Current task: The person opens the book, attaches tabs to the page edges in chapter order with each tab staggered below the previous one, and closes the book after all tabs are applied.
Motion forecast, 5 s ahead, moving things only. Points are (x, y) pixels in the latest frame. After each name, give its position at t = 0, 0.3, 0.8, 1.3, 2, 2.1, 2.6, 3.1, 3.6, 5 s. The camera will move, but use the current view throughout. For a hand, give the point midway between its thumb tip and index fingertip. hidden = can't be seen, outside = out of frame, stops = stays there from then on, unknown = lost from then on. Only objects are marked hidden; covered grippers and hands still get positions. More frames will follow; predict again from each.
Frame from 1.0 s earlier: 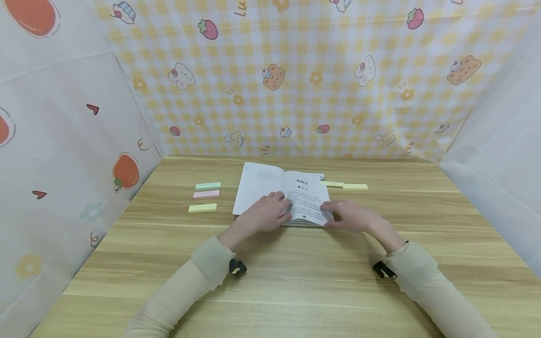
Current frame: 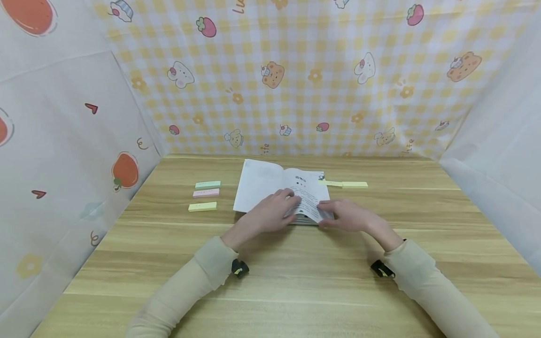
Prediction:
left hand: (296, 209) (300, 209) (299, 208) (297, 207) (295, 202) (295, 201) (294, 199) (294, 199) (292, 191) (263, 177)
right hand: (315, 217) (313, 216) (312, 213) (318, 201) (323, 203) (323, 202) (316, 194) (303, 187) (292, 187) (276, 211)

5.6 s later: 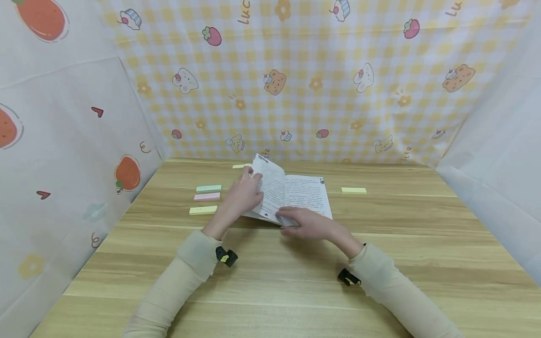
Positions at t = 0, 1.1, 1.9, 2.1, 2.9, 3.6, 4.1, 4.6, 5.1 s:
left hand: (257, 185) (259, 203) unknown
right hand: (275, 224) (274, 232) (277, 220) (282, 213) (301, 199) (315, 205) (318, 209) stops

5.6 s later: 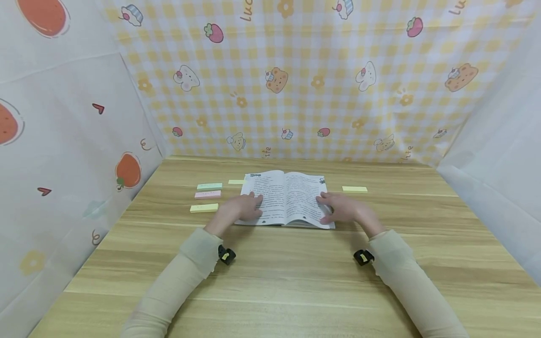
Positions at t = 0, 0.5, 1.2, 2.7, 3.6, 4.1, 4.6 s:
right hand: (316, 210) (313, 210) (307, 211) (297, 210) (297, 206) (304, 195) (311, 182)

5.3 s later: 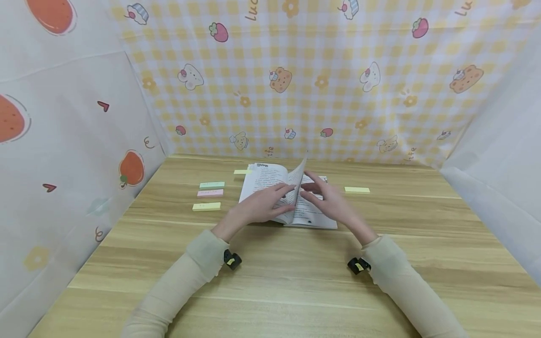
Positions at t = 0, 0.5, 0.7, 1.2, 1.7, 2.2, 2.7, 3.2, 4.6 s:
left hand: (293, 198) (294, 188) (294, 184) (287, 178) (278, 172) (267, 173) (260, 177) (256, 185) unknown
right hand: (300, 182) (293, 189) (290, 193) (284, 207) (279, 214) (278, 219) (278, 221) stops

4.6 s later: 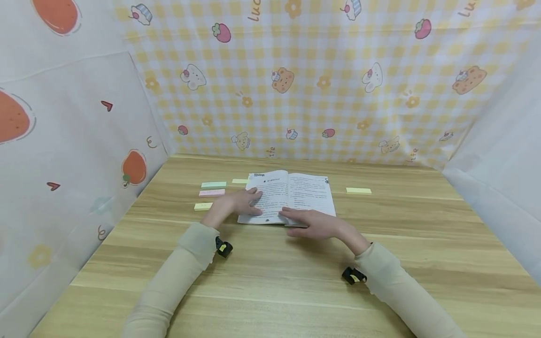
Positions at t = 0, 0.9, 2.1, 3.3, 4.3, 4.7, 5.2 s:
right hand: (280, 223) (285, 213) (279, 190) (278, 183) (278, 184) (277, 190) (278, 194)

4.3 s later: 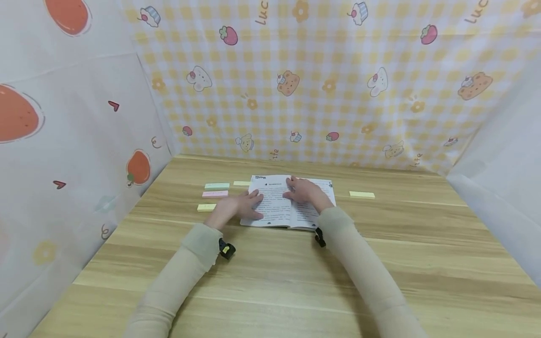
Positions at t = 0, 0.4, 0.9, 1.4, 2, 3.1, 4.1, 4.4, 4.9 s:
right hand: (281, 186) (281, 192) (282, 196) (282, 197) unknown

